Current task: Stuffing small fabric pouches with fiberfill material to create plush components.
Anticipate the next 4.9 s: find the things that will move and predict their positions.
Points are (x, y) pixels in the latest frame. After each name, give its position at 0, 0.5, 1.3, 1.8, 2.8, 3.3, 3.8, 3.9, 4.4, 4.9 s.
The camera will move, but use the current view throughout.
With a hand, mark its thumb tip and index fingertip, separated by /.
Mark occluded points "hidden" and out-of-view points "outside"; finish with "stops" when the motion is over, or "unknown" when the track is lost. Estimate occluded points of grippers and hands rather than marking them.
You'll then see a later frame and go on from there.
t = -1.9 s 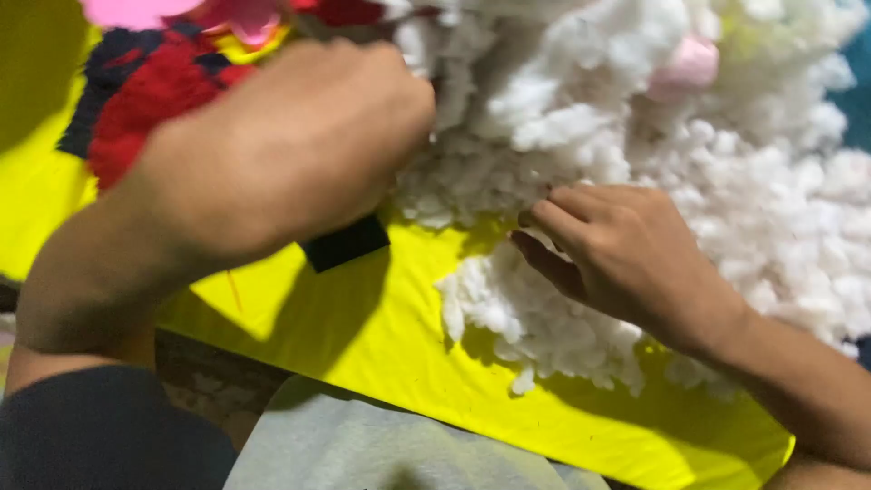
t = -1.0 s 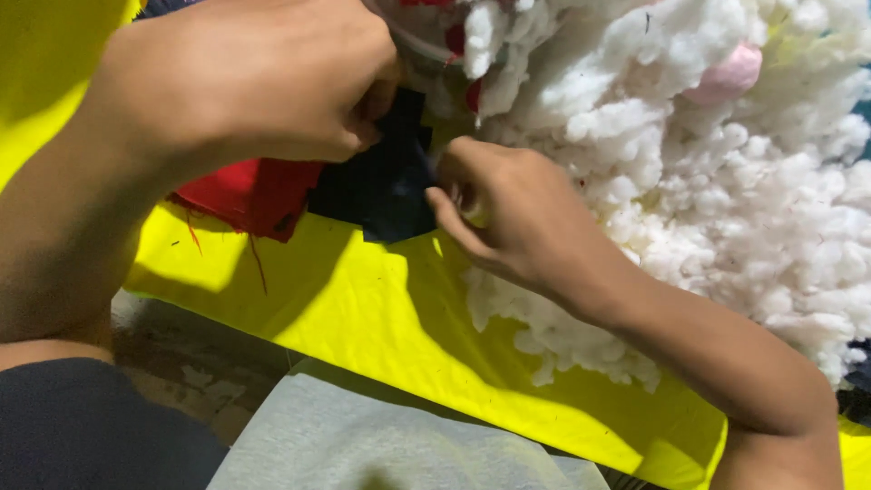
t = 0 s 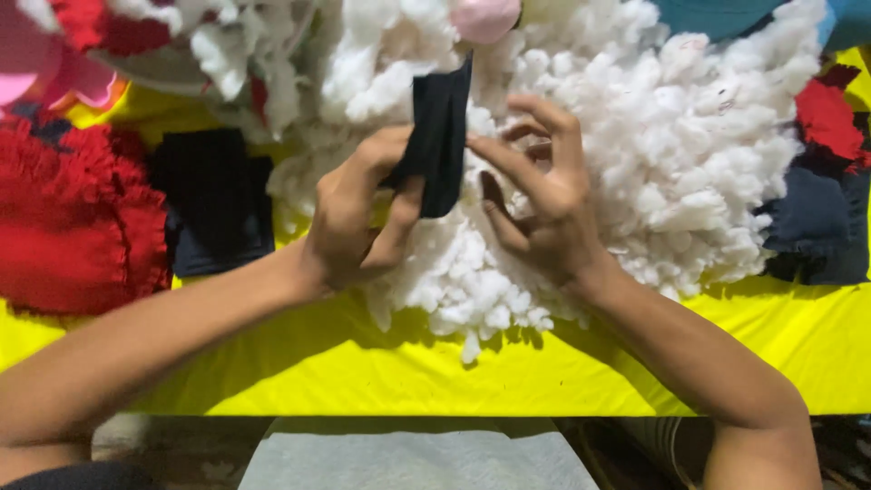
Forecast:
dark navy fabric pouch: (435, 140) (432, 176) (465, 193) (480, 202) (413, 159) (387, 137) (401, 136) (411, 154) (461, 196) (460, 192)
left hand: (412, 184)/(421, 154) (390, 213)/(417, 165) (419, 293)/(415, 205) (436, 268)/(459, 174) (339, 164)/(401, 133) (294, 138)/(372, 81) (332, 140)/(391, 89) (347, 163)/(408, 104) (437, 253)/(457, 172) (431, 233)/(448, 162)
right hand: (483, 169)/(472, 133) (460, 220)/(442, 210) (460, 232)/(483, 229) (455, 250)/(476, 237) (447, 225)/(460, 215) (457, 188)/(475, 164) (458, 252)/(465, 216) (490, 264)/(458, 228) (494, 217)/(521, 221) (481, 227)/(480, 209)

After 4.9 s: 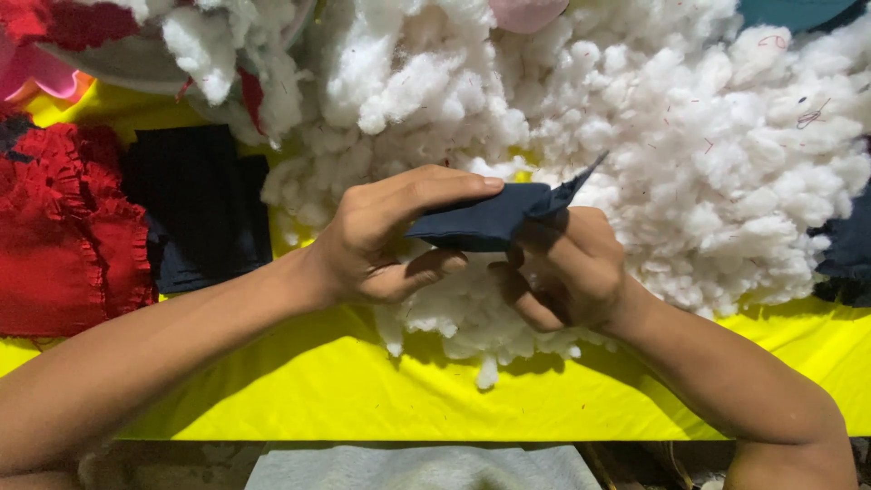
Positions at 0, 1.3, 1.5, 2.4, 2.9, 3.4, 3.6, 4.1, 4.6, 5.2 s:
dark navy fabric pouch: (497, 218) (510, 210) (489, 192) (488, 217) (470, 191) (448, 145) (484, 180) (479, 135) (479, 148) (484, 183)
small white fiberfill tuft: hidden hidden hidden hidden (546, 162) (591, 192) (543, 306) (503, 218) (491, 211) (524, 194)
left hand: (463, 264)/(485, 183) (461, 232)/(496, 183) (448, 201)/(476, 159) (462, 205)/(472, 197) (448, 197)/(443, 221) (431, 169)/(394, 206) (470, 184)/(462, 155) (423, 174)/(420, 165) (471, 223)/(446, 132) (485, 255)/(473, 143)
right hand: (511, 248)/(511, 230) (511, 249)/(501, 217) (511, 251)/(520, 221) (497, 216)/(504, 178) (551, 170)/(553, 162) (572, 199)/(599, 190) (533, 332)/(558, 304) (496, 220)/(502, 207) (498, 218)/(490, 200) (530, 194)/(525, 171)

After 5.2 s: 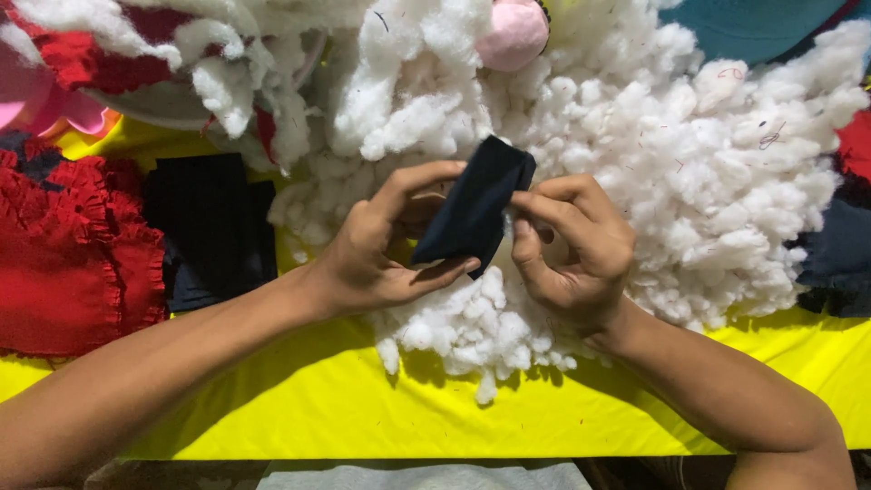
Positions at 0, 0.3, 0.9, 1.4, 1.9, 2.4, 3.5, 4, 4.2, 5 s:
dark navy fabric pouch: (476, 206) (464, 214) (469, 230) (466, 244) (508, 223) (478, 247) (476, 245) (500, 222) (499, 216) (356, 160)
left hand: (479, 271)/(464, 170) (470, 269)/(465, 169) (457, 266)/(476, 197) (460, 266)/(471, 204) (444, 235)/(455, 190) (457, 268)/(485, 229) (460, 253)/(482, 237) (455, 257)/(469, 236) (452, 258)/(463, 236) (333, 199)/(360, 181)
right hand: (519, 215)/(514, 194) (502, 218)/(525, 189) (499, 233)/(515, 225) (469, 274)/(458, 258) (480, 255)/(492, 227) (473, 271)/(478, 258) (486, 276)/(495, 235) (470, 263)/(478, 250) (480, 266)/(486, 242) (483, 209)/(501, 148)

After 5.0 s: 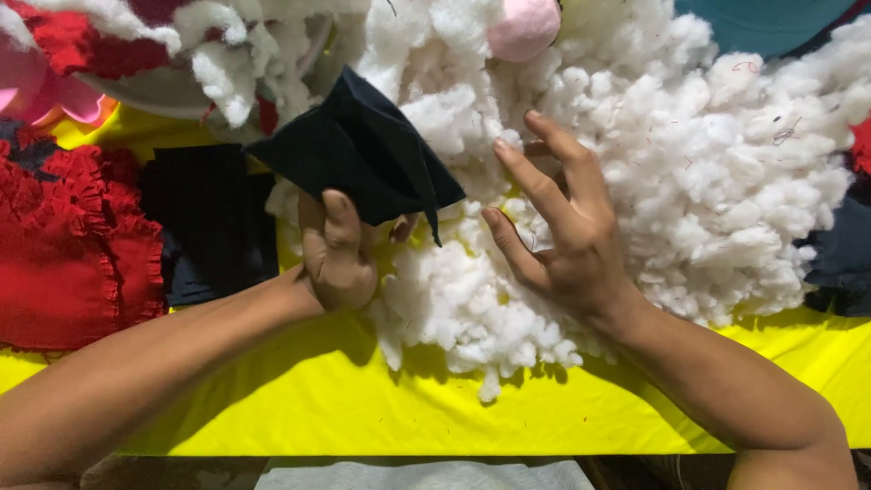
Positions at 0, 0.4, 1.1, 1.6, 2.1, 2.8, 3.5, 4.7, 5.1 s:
dark navy fabric pouch: (361, 152) (384, 149) (456, 154) (441, 164) (426, 154) (407, 148) (459, 174) (478, 210) (464, 203)
small white fiberfill tuft: hidden hidden hidden hidden hidden hidden (538, 253) (511, 232) (489, 209)
left hand: (337, 192)/(365, 174) (364, 192)/(399, 187) (447, 210)/(427, 173) (480, 252)/(468, 191) (457, 221)/(447, 212) (466, 228)/(464, 209) (461, 222)/(445, 159) (447, 236)/(474, 202) (434, 217)/(459, 168)
right hand: (490, 204)/(509, 142) (449, 307)/(436, 275) (525, 308)/(532, 285) (517, 256)/(504, 186) (470, 253)/(488, 219) (454, 294)/(490, 205) (539, 266)/(552, 261) (501, 228)/(531, 228) (486, 261)/(469, 251)

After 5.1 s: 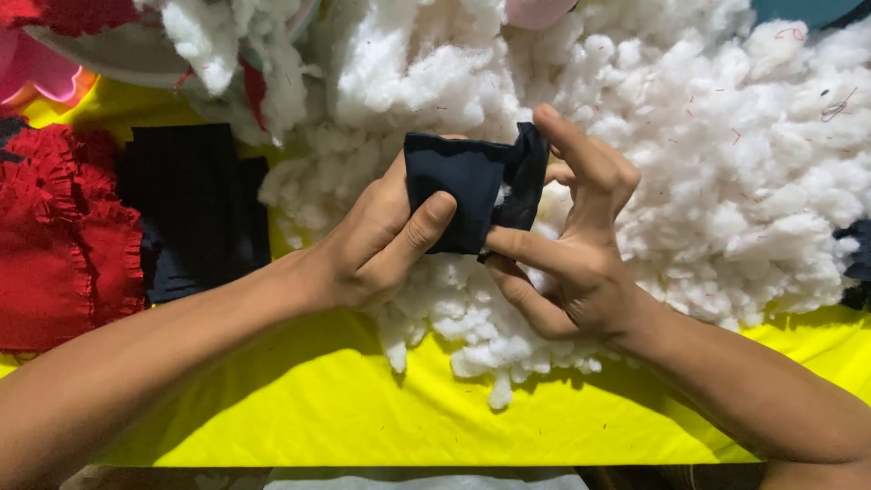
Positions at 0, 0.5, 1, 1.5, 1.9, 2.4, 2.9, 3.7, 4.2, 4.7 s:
dark navy fabric pouch: (474, 191) (473, 197) (474, 194) (492, 205) (494, 213) (484, 196) (490, 204) (504, 214) (495, 209) (478, 206)
left hand: (441, 203)/(467, 152) (442, 201)/(474, 161) (438, 196)/(471, 157) (449, 211)/(479, 180) (456, 222)/(498, 171) (439, 201)/(462, 185) (443, 206)/(472, 200) (477, 242)/(489, 208) (479, 229)/(475, 172) (464, 229)/(465, 186)
right hand: (497, 255)/(479, 244) (477, 269)/(479, 257) (476, 262)/(486, 251) (489, 278)/(493, 227) (487, 292)/(494, 220) (485, 256)/(485, 236) (492, 259)/(507, 208) (497, 274)/(528, 199) (554, 244)/(586, 251) (540, 247)/(552, 237)

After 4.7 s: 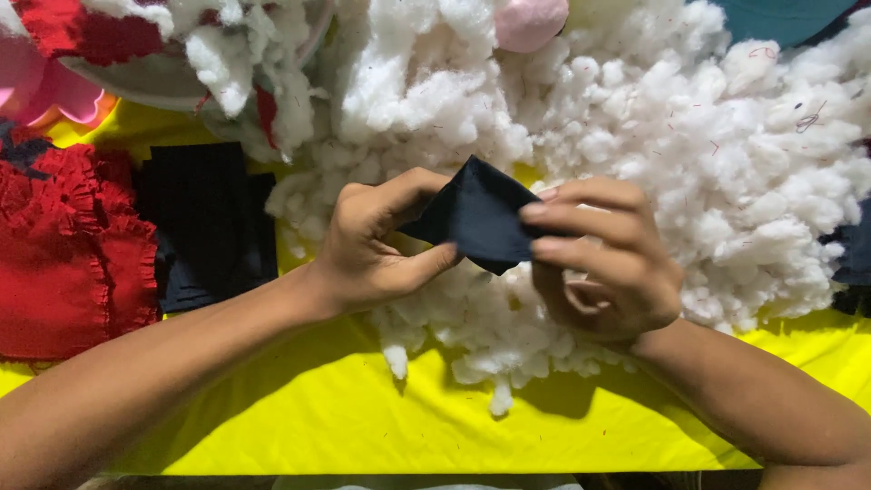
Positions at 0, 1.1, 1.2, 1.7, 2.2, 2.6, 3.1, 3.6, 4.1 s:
dark navy fabric pouch: (476, 218) (486, 200) (484, 197) (498, 213) (507, 220) (502, 207) (493, 201) (489, 192) (509, 194)
left hand: (464, 239)/(464, 199) (457, 212)/(470, 207) (452, 214)/(466, 212) (477, 220)/(488, 198) (480, 230)/(469, 185) (481, 230)/(465, 174) (479, 233)/(469, 186) (475, 223)/(462, 169) (480, 225)/(462, 159)
right hand: (535, 255)/(545, 245) (541, 228)/(541, 211) (520, 249)/(510, 214) (520, 220)/(593, 172) (543, 232)/(575, 194) (506, 243)/(550, 194) (507, 234)/(539, 194) (519, 237)/(562, 178) (529, 240)/(532, 221)

